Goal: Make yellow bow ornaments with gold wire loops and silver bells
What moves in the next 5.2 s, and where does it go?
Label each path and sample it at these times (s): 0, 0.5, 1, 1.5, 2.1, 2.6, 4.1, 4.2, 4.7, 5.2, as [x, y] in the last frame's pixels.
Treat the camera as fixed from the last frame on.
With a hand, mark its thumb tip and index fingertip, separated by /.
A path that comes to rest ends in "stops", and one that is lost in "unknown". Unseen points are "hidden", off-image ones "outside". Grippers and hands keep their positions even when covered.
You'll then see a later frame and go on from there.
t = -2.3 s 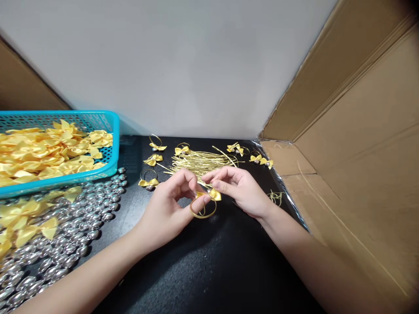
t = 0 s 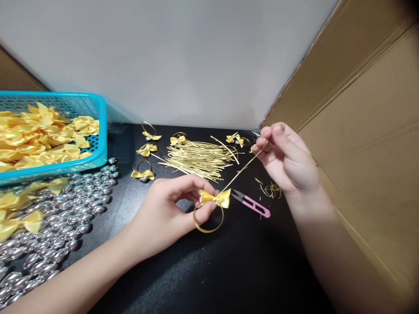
yellow bow ornament with gold loop and bell: [213, 201] [216, 202] [215, 217] [214, 222] [212, 214] [215, 218] [216, 217] [216, 217] [213, 213] [215, 214]
pink thread snips: [251, 203] [251, 203] [251, 203] [252, 203] [233, 206] [229, 212] [230, 212] [231, 212] [234, 194] [236, 190]
thin gold wire strand: [243, 169] [256, 180] [226, 185] [217, 196] [217, 190] [217, 192] [217, 191] [218, 191] [215, 198] [215, 198]
left hand: [216, 204]/[212, 201] [219, 205]/[214, 208] [215, 218]/[213, 223] [214, 226]/[214, 224] [211, 217]/[205, 214] [212, 219]/[206, 217] [213, 220]/[206, 219] [214, 219]/[206, 218] [210, 216]/[204, 215] [205, 219]/[211, 215]
right hand: [271, 122]/[272, 134] [298, 124]/[296, 145] [232, 153]/[235, 156] [254, 209]/[253, 206] [237, 205]/[232, 221] [230, 204]/[234, 226] [228, 207]/[241, 228] [230, 204]/[239, 223] [233, 194]/[232, 191] [222, 217]/[222, 198]

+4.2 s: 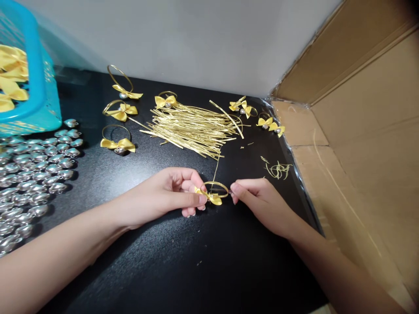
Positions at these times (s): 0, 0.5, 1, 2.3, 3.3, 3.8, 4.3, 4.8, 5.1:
yellow bow ornament with gold loop and bell: [211, 195] [209, 191] [212, 194] [253, 110] stops
pink thread snips: [232, 194] [235, 172] [238, 169] stops
thin gold wire strand: [216, 169] [213, 177] stops
left hand: [211, 203]/[202, 201] [207, 200]/[200, 197] [201, 204]/[209, 202] [122, 151]/[127, 147] [127, 159]/[126, 136] unknown
right hand: [231, 184]/[240, 206] [234, 173]/[232, 169] [223, 203]/[224, 180] [250, 126]/[246, 117] [213, 206]/[206, 211] [194, 225]/[196, 230] [191, 233]/[198, 238] [198, 228]/[199, 236] [198, 224]/[199, 233]

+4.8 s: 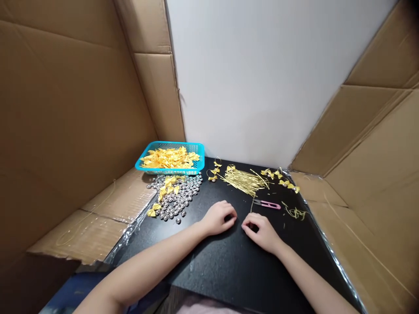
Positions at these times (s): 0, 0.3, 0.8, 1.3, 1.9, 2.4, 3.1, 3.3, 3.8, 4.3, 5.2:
yellow bow ornament with gold loop and bell: [213, 178] [213, 178] [221, 184] [239, 228] [238, 234] [238, 231] [239, 234] [238, 231] [237, 234] stops
left hand: [237, 221]/[240, 212] [230, 201]/[230, 193] [220, 187]/[219, 185] [235, 224]/[234, 227] [232, 223]/[232, 221] [242, 230]/[241, 227] [240, 232]/[239, 225] [238, 231]/[237, 226] [239, 231]/[239, 236] [239, 240]/[240, 235] [241, 242]/[243, 232]
right hand: [244, 225]/[244, 231] [243, 224]/[244, 230] [243, 224]/[243, 226] [242, 226]/[239, 220] [244, 231]/[243, 234] [244, 231]/[244, 233] [246, 230]/[244, 233] [246, 231]/[244, 233] [244, 234]/[243, 236] [244, 233]/[242, 236] [242, 233]/[240, 233]

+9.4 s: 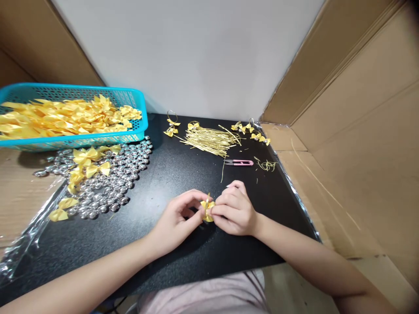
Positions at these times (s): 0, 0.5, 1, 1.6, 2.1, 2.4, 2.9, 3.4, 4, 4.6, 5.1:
left hand: [207, 211]/[210, 206] [212, 215]/[211, 203] [208, 213]/[210, 204] [209, 213]/[212, 206] [208, 210]/[211, 206] [207, 212]/[210, 206] [205, 212]/[205, 213] [210, 210]/[210, 211] [207, 207]/[206, 215] [211, 209]/[207, 212] [211, 210]/[207, 217]
right hand: [212, 211]/[212, 215] [214, 209]/[215, 215] [212, 211]/[212, 216] [212, 211]/[212, 216] [212, 209]/[211, 213] [212, 209]/[211, 213] [212, 207]/[211, 211] [212, 205]/[211, 208] [210, 203]/[207, 206] stops

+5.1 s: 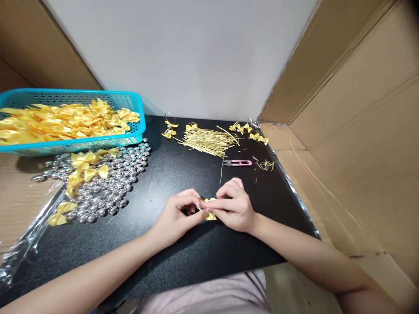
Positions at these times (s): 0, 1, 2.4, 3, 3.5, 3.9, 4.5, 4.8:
yellow bow ornament with gold loop and bell: [208, 210] [206, 209] [209, 206] [207, 206] [204, 200] [203, 200] [199, 194] [200, 195]
pink thread snips: [238, 162] [238, 162] [238, 162] [238, 162] [236, 163] [244, 154] [222, 195] [222, 196]
left hand: [210, 211]/[205, 218] [208, 208]/[204, 217] [210, 202]/[208, 209] [211, 205]/[204, 205] [206, 199]/[201, 199] [205, 198]/[203, 196] [199, 198]/[199, 196] [198, 199]/[199, 196]
right hand: [209, 205]/[204, 207] [212, 202]/[212, 208] [213, 198]/[214, 204] [212, 202]/[211, 206] [237, 164]/[238, 159] [245, 158]/[243, 158] [218, 196]/[222, 201] [219, 197]/[222, 201]

